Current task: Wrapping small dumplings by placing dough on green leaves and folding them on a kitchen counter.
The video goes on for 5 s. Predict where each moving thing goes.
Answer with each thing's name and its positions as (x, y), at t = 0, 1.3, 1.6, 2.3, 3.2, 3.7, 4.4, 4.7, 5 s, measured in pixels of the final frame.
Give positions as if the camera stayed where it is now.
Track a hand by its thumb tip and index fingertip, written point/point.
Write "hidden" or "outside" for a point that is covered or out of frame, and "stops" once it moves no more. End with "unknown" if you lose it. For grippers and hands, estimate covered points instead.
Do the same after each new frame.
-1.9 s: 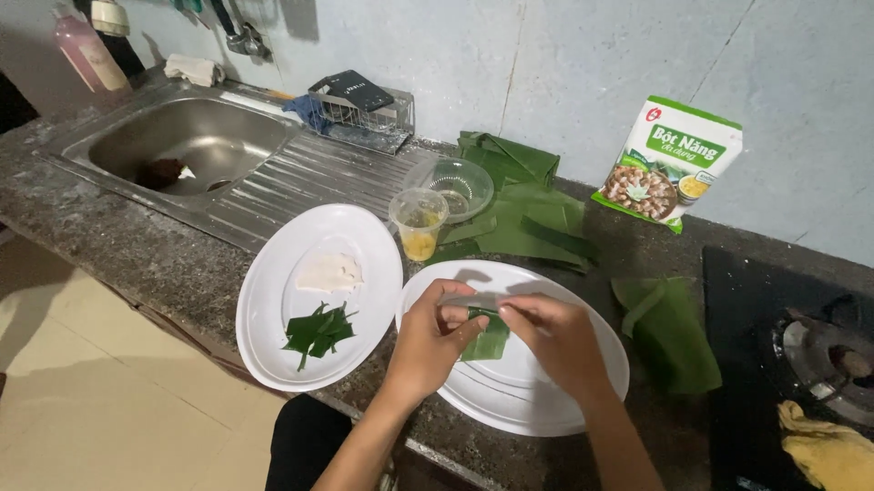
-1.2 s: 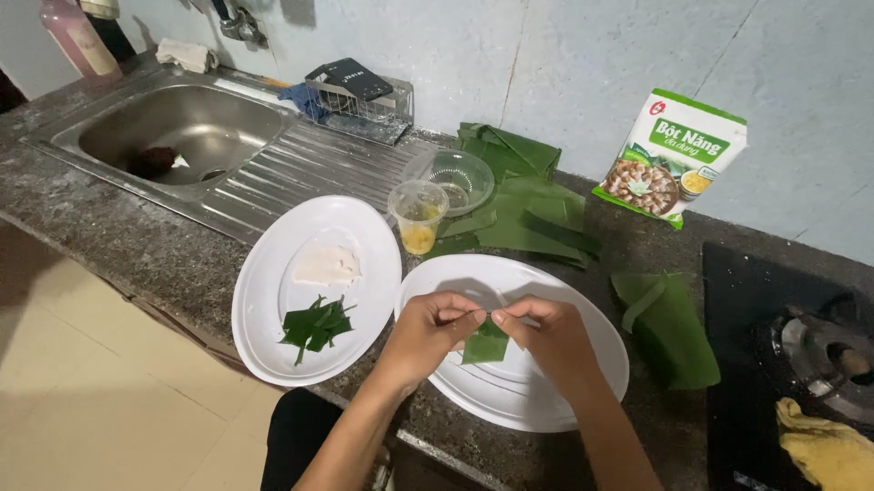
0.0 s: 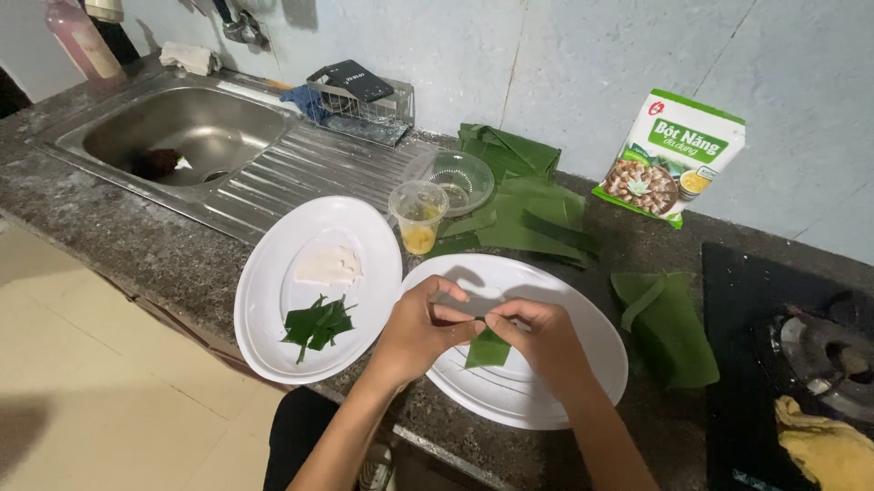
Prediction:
small green banana leaf dumpling wrap: (488, 346) (491, 362) (482, 308) (471, 321) (479, 323) (485, 328) (484, 327) (485, 331) (486, 319)
left hand: (485, 326)/(468, 304) (481, 338)/(478, 310) (475, 315)/(472, 295) (461, 313)/(478, 317) (480, 320)/(484, 315) (485, 318)/(483, 316) (479, 314)/(480, 313) (481, 317)/(480, 313) (486, 319)/(471, 303)

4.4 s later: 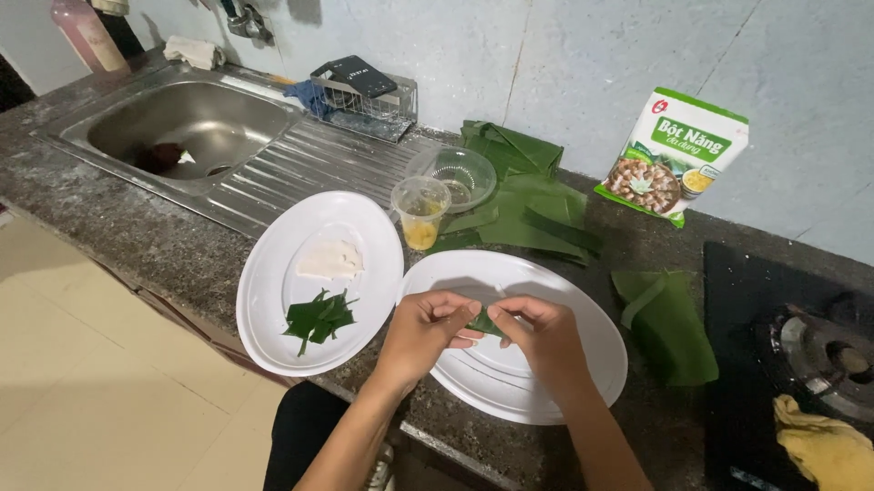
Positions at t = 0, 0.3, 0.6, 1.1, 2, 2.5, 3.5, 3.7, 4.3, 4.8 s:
small green banana leaf dumpling wrap: (485, 322) (486, 326) (487, 315) (473, 312) (468, 289) (477, 299) (426, 236) (414, 239) (452, 284) (452, 270)
narrow banana leaf strip: (640, 301) (640, 301) (640, 301) (640, 301) (640, 301) (578, 293) (459, 276) (449, 280) (452, 342) (456, 325)
left hand: (480, 309)/(481, 308) (482, 312)/(481, 308) (487, 314)/(472, 299) (477, 303)/(451, 292) (465, 302)/(472, 283) (473, 313)/(486, 296) (429, 243)/(431, 228) (420, 239)/(433, 243) (467, 299)/(463, 296) (461, 289)/(464, 273)
right hand: (491, 312)/(487, 312) (488, 313)/(483, 311) (492, 307)/(488, 309) (484, 314)/(486, 323) (555, 296)/(541, 292) (643, 294)/(642, 285) (482, 286)/(492, 273) (479, 290)/(482, 274) (461, 289)/(471, 275) (470, 292)/(471, 291)

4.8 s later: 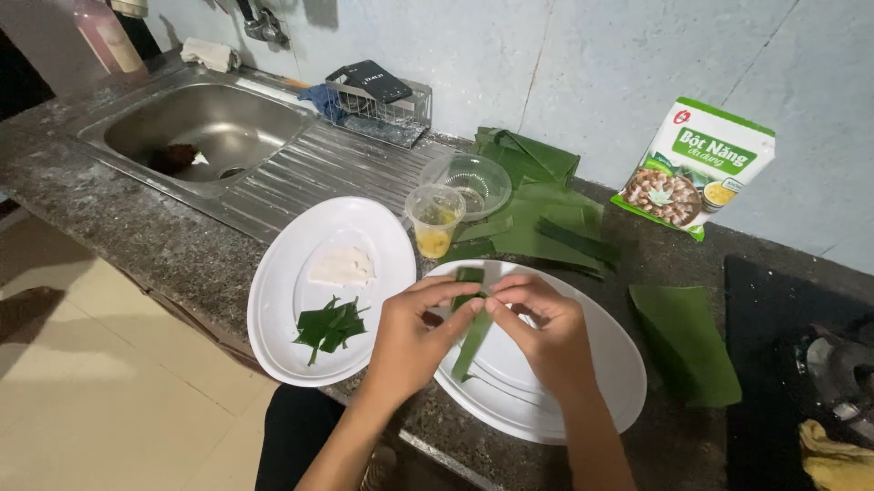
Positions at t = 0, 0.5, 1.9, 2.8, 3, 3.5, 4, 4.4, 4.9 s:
small green banana leaf dumpling wrap: (467, 285) (463, 290) (418, 253) (469, 274) (467, 281) (489, 309) (483, 314) stops
narrow banana leaf strip: (471, 342) (468, 339) (483, 276) (562, 303) (540, 311) (470, 336) (499, 297) (489, 318) (513, 304)
left hand: (477, 304)/(480, 288) (476, 304)/(474, 297) (432, 273)/(433, 264) (470, 279)/(471, 261) (469, 296)/(460, 260) (486, 311)/(489, 311) (481, 315)/(483, 309) (477, 322)/(478, 317) (487, 321)/(482, 315)
right hand: (485, 307)/(486, 307) (485, 310)/(479, 307) (586, 272)/(575, 273) (625, 279)/(619, 281) (660, 284)/(655, 284) (524, 291)/(514, 310) (519, 287)/(510, 292) (525, 285)/(507, 291) (493, 316)/(496, 315)

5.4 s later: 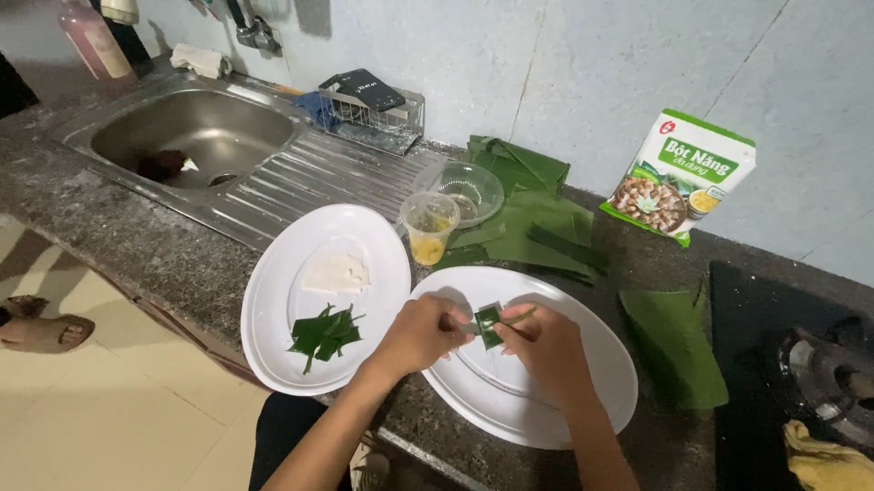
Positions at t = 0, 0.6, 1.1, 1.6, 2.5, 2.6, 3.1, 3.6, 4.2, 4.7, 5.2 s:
small green banana leaf dumpling wrap: (489, 326) (481, 344) (483, 342) (481, 345) (480, 349) (479, 350) (482, 348) (481, 347) (476, 336) (478, 326) (475, 306)
narrow banana leaf strip: (513, 319) (487, 333) (491, 331) (489, 326) (484, 337) (483, 337) (486, 336) (484, 335) (482, 334) (485, 327) (475, 307)
left hand: (469, 335)/(465, 325) (478, 328)/(472, 327) (481, 332)/(478, 336) (485, 330)/(497, 329) (478, 325)/(483, 325) (479, 325)/(483, 328) (484, 330)/(489, 330) (485, 340)/(483, 333) (481, 338)/(475, 332) (459, 326)/(458, 323) (458, 302)/(457, 305)
right hand: (493, 327)/(501, 324) (487, 345)/(493, 338) (491, 346)/(495, 339) (496, 333)/(491, 338) (491, 338)/(489, 341) (490, 343)/(488, 344) (490, 342)/(493, 333) (487, 338)/(481, 328) (497, 332)/(493, 328) (501, 323)/(499, 327) (504, 323)/(488, 320)

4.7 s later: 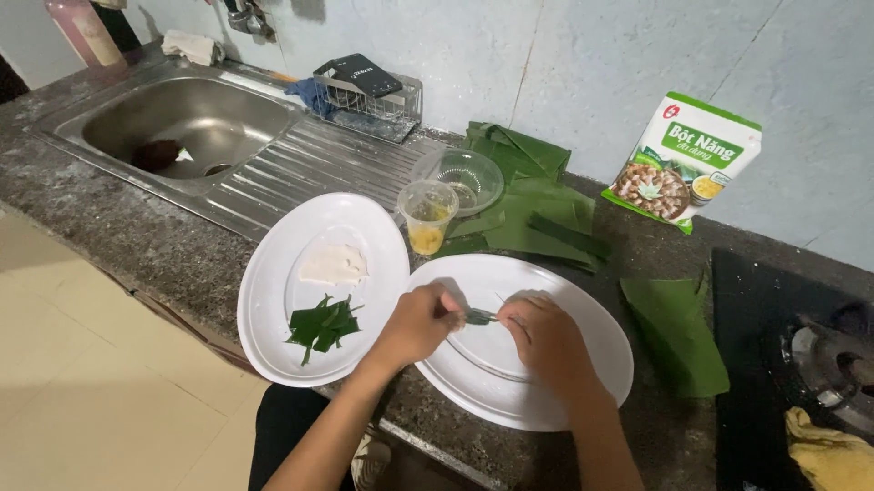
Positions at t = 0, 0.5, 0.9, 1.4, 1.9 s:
small green banana leaf dumpling wrap: (478, 316) (474, 296) (472, 295) (470, 293) (482, 296)
narrow banana leaf strip: (485, 316) (474, 297) (472, 296) (470, 295) (482, 296)
left hand: (459, 316)/(458, 313) (457, 292)/(457, 295) (453, 290)/(451, 295) (463, 296)/(444, 287) (475, 301)/(453, 287)
right hand: (501, 313)/(499, 317) (505, 313)/(488, 310) (509, 313)/(480, 308) (496, 317)/(477, 309) (486, 310)/(488, 314)

